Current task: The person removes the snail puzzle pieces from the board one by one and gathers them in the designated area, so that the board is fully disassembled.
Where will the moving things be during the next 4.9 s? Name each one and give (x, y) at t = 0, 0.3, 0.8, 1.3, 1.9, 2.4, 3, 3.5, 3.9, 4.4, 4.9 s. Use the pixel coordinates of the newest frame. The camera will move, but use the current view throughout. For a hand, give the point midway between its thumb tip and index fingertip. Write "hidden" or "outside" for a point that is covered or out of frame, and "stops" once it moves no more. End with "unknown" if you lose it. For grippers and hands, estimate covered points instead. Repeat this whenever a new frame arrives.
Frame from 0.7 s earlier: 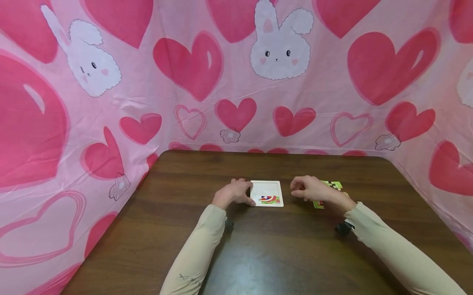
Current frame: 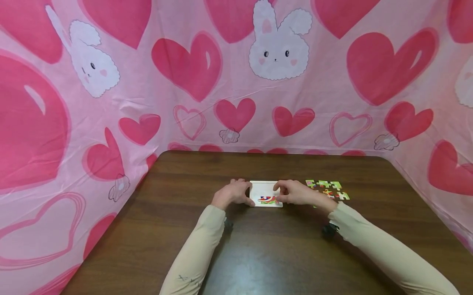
puzzle piece with striped snail shell: (265, 200) (265, 200) (265, 200) (264, 200) (266, 199) (281, 194) (306, 195) (323, 199) (328, 204) stops
right hand: (276, 197) (271, 201) (268, 204) (268, 201) (270, 199) (286, 195) (312, 195) (328, 199) (334, 204) stops

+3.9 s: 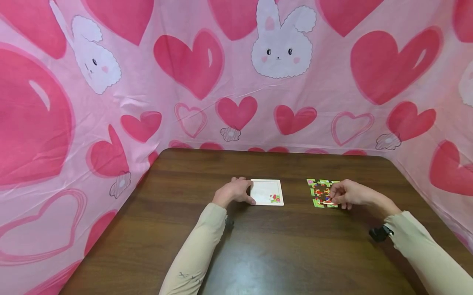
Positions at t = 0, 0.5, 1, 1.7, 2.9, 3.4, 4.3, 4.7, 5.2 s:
corner puzzle piece with red mushroom: (276, 198) (276, 198) (276, 198) (276, 198) (276, 198) (275, 198) (277, 197) (290, 195) (309, 195)
right hand: (336, 203) (337, 205) (337, 205) (309, 190) (279, 200) (278, 201) (281, 197) (294, 196) (314, 197)

